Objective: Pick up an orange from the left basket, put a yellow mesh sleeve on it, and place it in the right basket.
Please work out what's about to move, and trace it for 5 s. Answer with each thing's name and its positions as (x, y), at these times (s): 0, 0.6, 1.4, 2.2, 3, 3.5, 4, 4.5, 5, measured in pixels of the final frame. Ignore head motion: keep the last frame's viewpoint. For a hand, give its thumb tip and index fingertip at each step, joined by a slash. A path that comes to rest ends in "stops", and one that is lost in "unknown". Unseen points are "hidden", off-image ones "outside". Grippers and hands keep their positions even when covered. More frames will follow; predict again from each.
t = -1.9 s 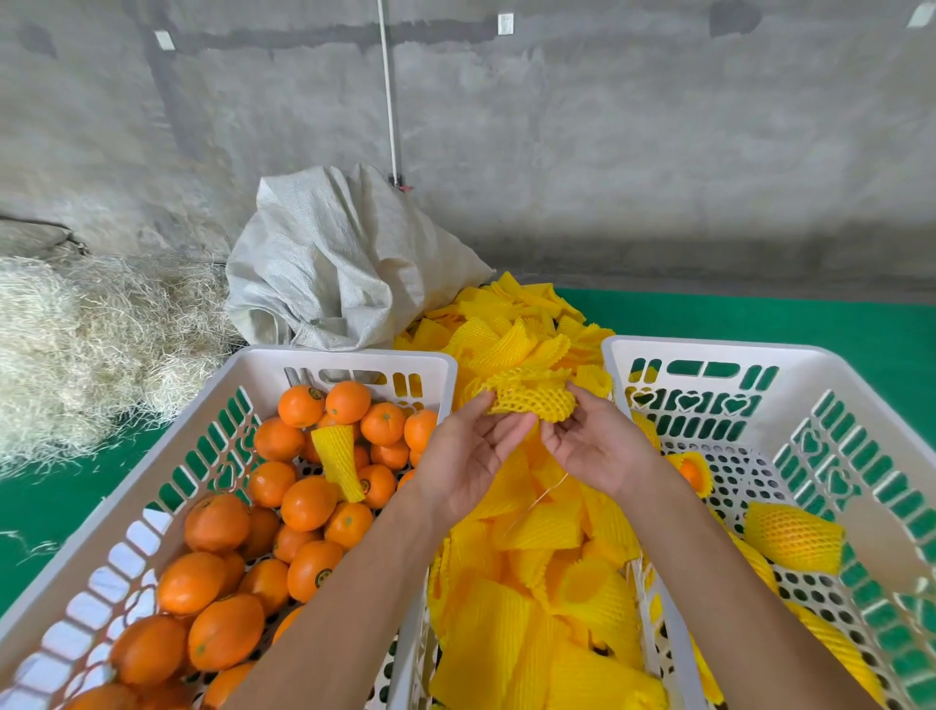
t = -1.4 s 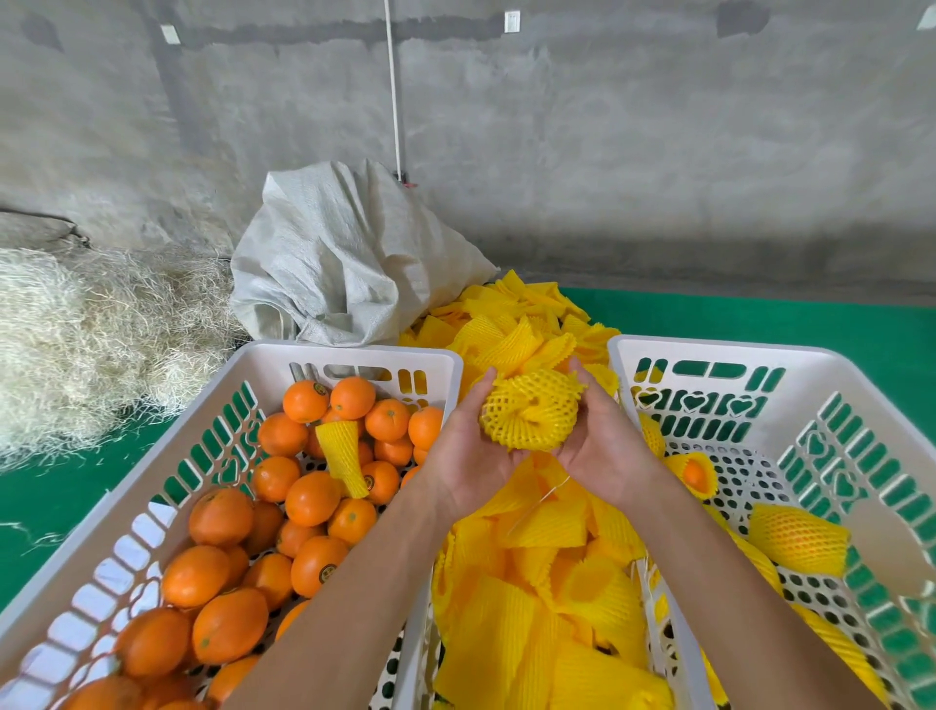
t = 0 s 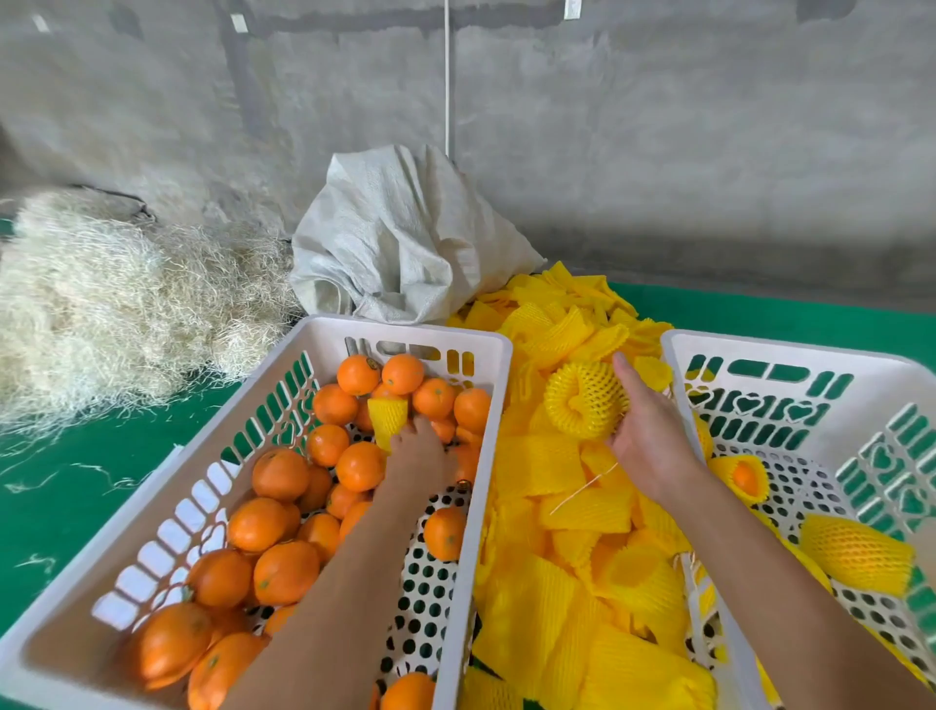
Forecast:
yellow mesh sleeve: (585, 398) (580, 401) (604, 399) (649, 381) (575, 378) (563, 378) (570, 377) (543, 363) (551, 366)
orange: (462, 463) (468, 454) (579, 364) (607, 396) (589, 394) (564, 391) (577, 376) (545, 364) (555, 367)
left hand: (454, 450)/(428, 425) (469, 452)/(451, 438) (589, 377)/(557, 368) (603, 396)/(567, 402) (614, 406)/(543, 369) (566, 391)/(538, 379) (600, 384)/(546, 364) (547, 381)/(513, 347) (565, 370)/(537, 359)
right hand: (614, 355)/(597, 360) (607, 357)/(590, 367) (620, 348)/(603, 362) (622, 348)/(630, 394) (591, 366)/(601, 361) (569, 373)/(575, 361) (612, 378)/(603, 347) (578, 388)/(591, 346) (587, 381)/(583, 352)

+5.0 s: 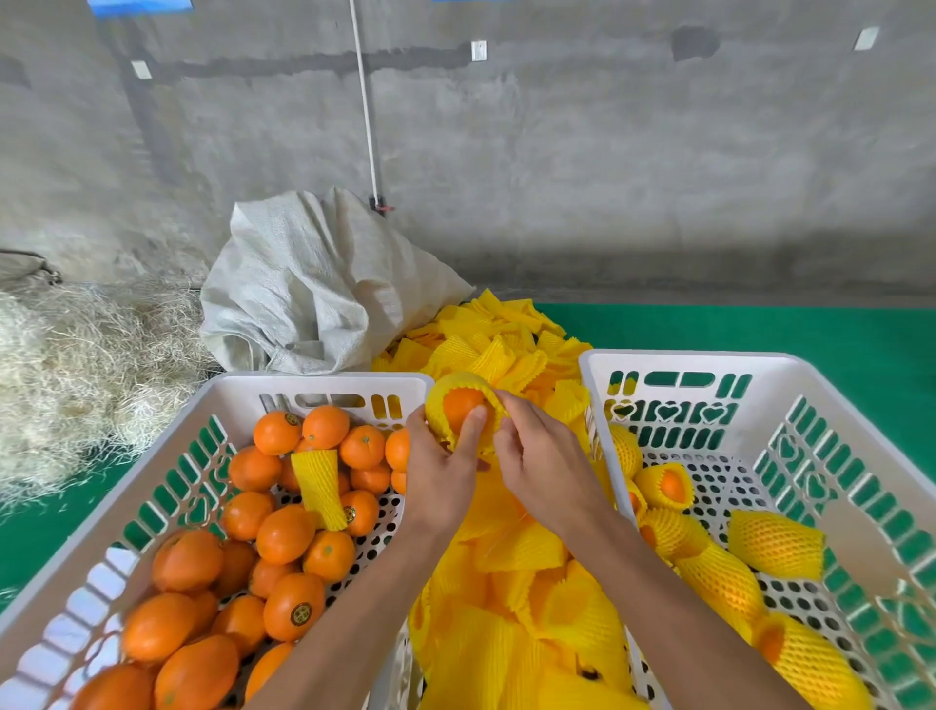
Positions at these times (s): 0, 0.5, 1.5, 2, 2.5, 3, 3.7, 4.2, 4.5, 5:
yellow mesh sleeve: (464, 407) (535, 395) (617, 446) (649, 466) stops
orange: (464, 410) (536, 399) (621, 448) (653, 466) stops
yellow mesh sleeve: hidden hidden (542, 456) (518, 453) (509, 417) (498, 420) (515, 429) (506, 433) stops
left hand: (480, 409)/(454, 399) (527, 455)/(487, 378) (533, 498)/(519, 460) (515, 490)/(510, 464) (512, 442)/(499, 427) (462, 433)/(463, 405) (379, 380)/(390, 383) (366, 548)/(341, 500) (352, 549)/(344, 483) (387, 464)/(351, 499)
right hand: (501, 418)/(497, 388) (509, 410)/(556, 357) (596, 376)/(597, 361) (547, 459)/(527, 430) (522, 397)/(524, 386) (517, 416)/(511, 394) (537, 391)/(525, 393) (527, 394)/(521, 395) (526, 398)/(518, 402) (523, 398)/(516, 402)

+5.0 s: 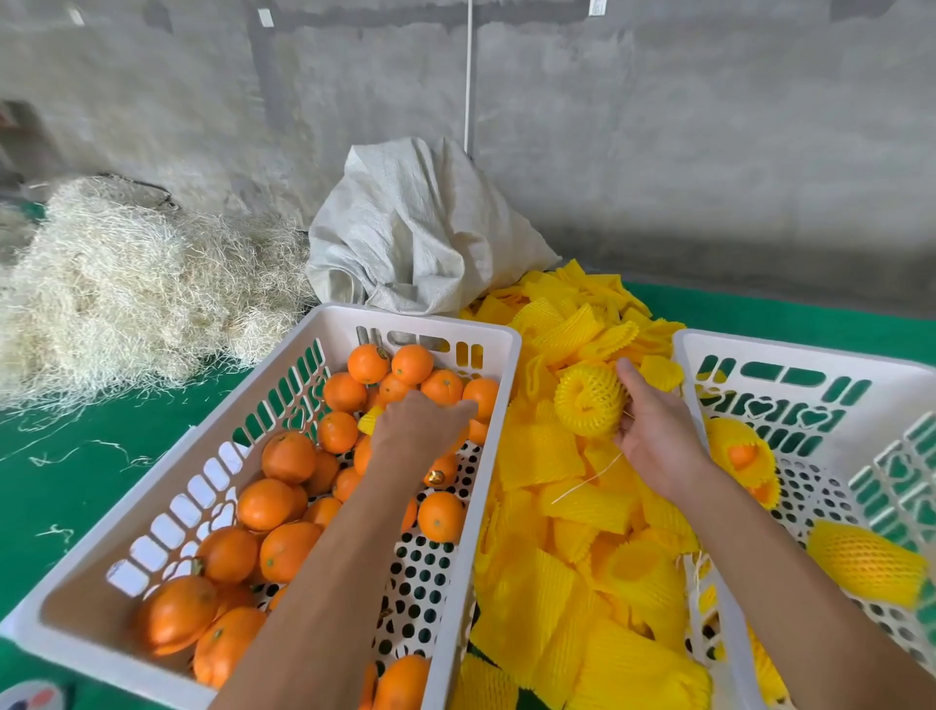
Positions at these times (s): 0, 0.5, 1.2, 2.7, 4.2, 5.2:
yellow mesh sleeve: (589, 398) (588, 400) (626, 392) (599, 375) (563, 346) (582, 364)
orange: hidden (480, 353) (596, 389) (599, 422) (566, 366) (583, 368)
left hand: (470, 405)/(432, 432) (462, 332)/(489, 371) (611, 384)/(590, 360) (617, 393)/(584, 405) (592, 368)/(538, 356) (577, 402)/(549, 337)
right hand: (616, 362)/(607, 365) (614, 362)/(601, 367) (642, 347)/(621, 351) (609, 356)/(603, 361) (615, 356)/(616, 347) (583, 371)/(621, 332)

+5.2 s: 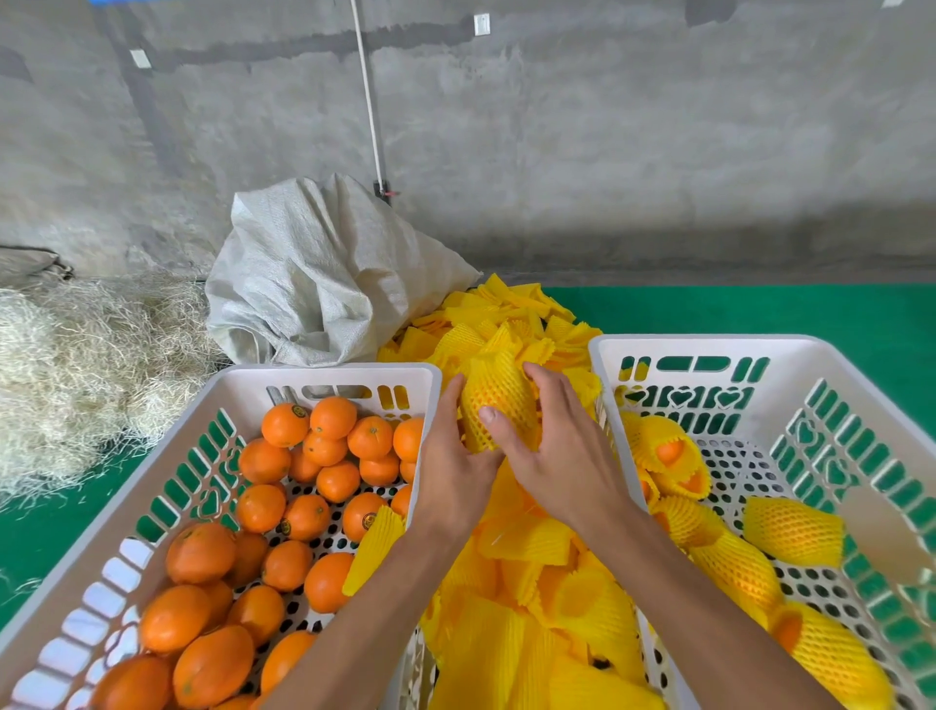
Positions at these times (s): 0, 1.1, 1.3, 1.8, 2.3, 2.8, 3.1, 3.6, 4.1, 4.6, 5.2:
yellow mesh sleeve: (499, 395) (607, 396) (625, 397) stops
orange: (499, 401) (607, 400) (625, 399) stops
yellow mesh sleeve: hidden (520, 420) (506, 393) (504, 403) (524, 427) (499, 425) (500, 424) (509, 415) (535, 405) (520, 430) (485, 401)
orange: (370, 438) (370, 438) (370, 438) (370, 438) (370, 438) (370, 438) (372, 431) (422, 383) (495, 443) (467, 434) (458, 429)
left hand: (499, 437)/(461, 373) (512, 430)/(504, 421) (497, 408)/(517, 424) (475, 408)/(455, 386) (482, 400)/(503, 401) (374, 464)/(382, 430) (375, 454)/(386, 414) (447, 409)/(415, 350) (496, 466)/(496, 438) (468, 441)/(474, 419) (494, 440)/(439, 430)
right hand: (492, 411)/(528, 360) (576, 376)/(583, 383) (500, 391)/(519, 410) (530, 395)/(517, 392) (534, 371)/(515, 381) (523, 384)/(510, 392) (522, 385)/(509, 394) (527, 379)/(515, 382) (547, 370)/(521, 373) (509, 380)/(493, 381) (487, 394)/(488, 385)

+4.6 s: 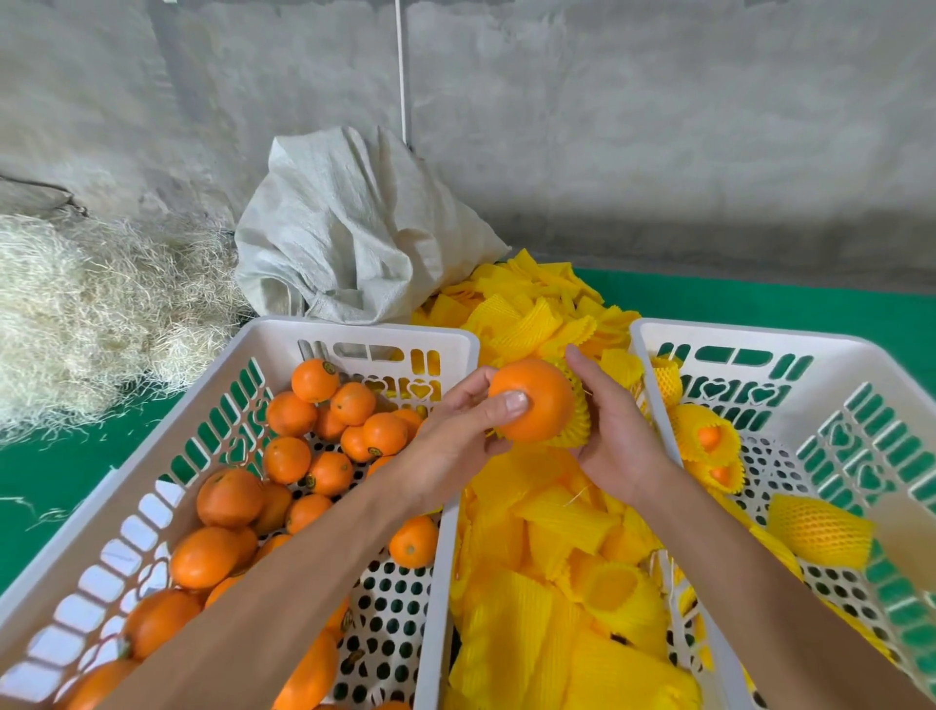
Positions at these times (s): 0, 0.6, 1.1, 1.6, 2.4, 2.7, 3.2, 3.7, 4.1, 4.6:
yellow mesh sleeve: (570, 403) (542, 369) (495, 390) (542, 378) (672, 389) (676, 373) (684, 395) stops
orange: (529, 400) (514, 395) (495, 393) (543, 379) (672, 392) (676, 377) (683, 397) stops
yellow mesh sleeve: (410, 513) (410, 513) (410, 513) (410, 513) (410, 513) (410, 513) (410, 513) (385, 538) (467, 347) (490, 368)
left hand: (536, 405)/(524, 388) (548, 410)/(486, 396) (506, 399)/(477, 367) (509, 428)/(512, 351) (518, 418)/(521, 383) (516, 418)/(527, 397) (404, 397)/(412, 400) (416, 503)/(407, 481) (465, 377)/(446, 374) (473, 373)/(465, 359)
right hand: (564, 351)/(540, 352) (545, 363)/(545, 353) (529, 373)/(525, 372) (517, 369)/(565, 325) (646, 408)/(693, 370) (683, 363)/(695, 378) (512, 454)/(521, 403) (520, 475)/(528, 430) (502, 327)/(498, 344) (499, 363)/(483, 366)

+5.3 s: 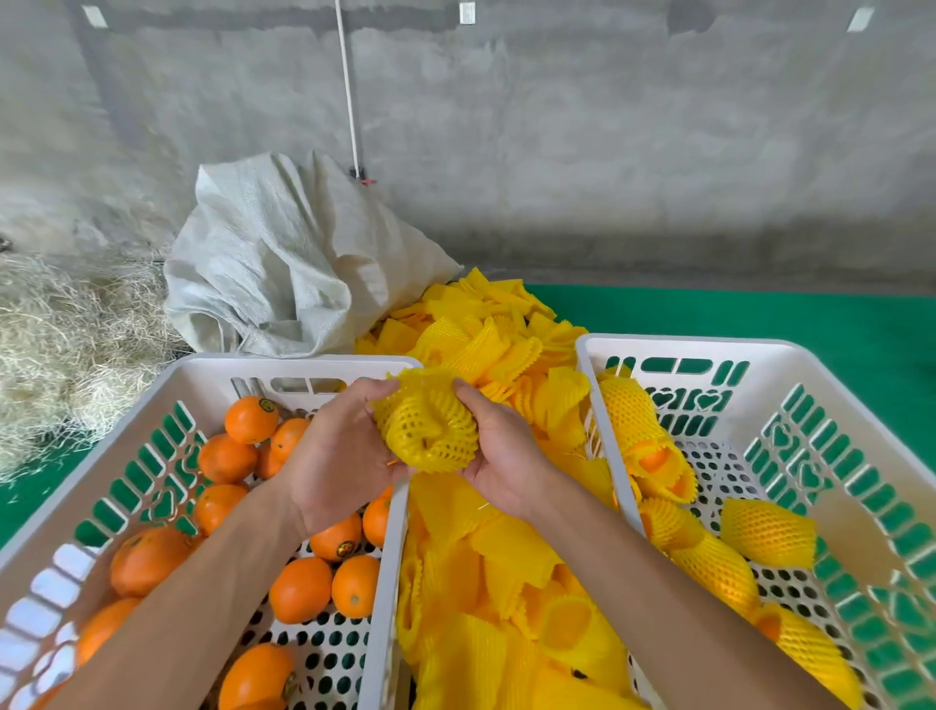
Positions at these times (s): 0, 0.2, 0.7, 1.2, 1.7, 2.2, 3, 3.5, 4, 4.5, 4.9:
yellow mesh sleeve: (427, 420) (412, 417) (421, 411) (440, 406) (449, 401) (458, 394) (419, 382) (421, 402) (425, 422) (452, 384) (439, 398)
orange: (357, 586) (357, 586) (357, 586) (357, 586) (353, 582) (352, 387) (391, 398) (416, 406) (423, 423) (445, 388) (432, 401)
left hand: (412, 390)/(446, 390) (387, 368)/(419, 383) (367, 372)/(393, 394) (366, 589)/(365, 532) (362, 583)/(367, 521) (389, 410)/(339, 355) (420, 384)/(455, 402) (381, 395)/(421, 387) (385, 387)/(441, 391) (428, 409)/(437, 386) (404, 398)/(428, 392)
right hand: (449, 381)/(428, 390) (432, 375)/(409, 382) (451, 372)/(425, 374) (465, 369)/(452, 366) (473, 366)/(464, 361) (487, 361)/(473, 379) (408, 437)/(419, 441) (473, 376)/(463, 387) (471, 376)/(449, 387) (469, 359)/(488, 340) (453, 373)/(460, 357)

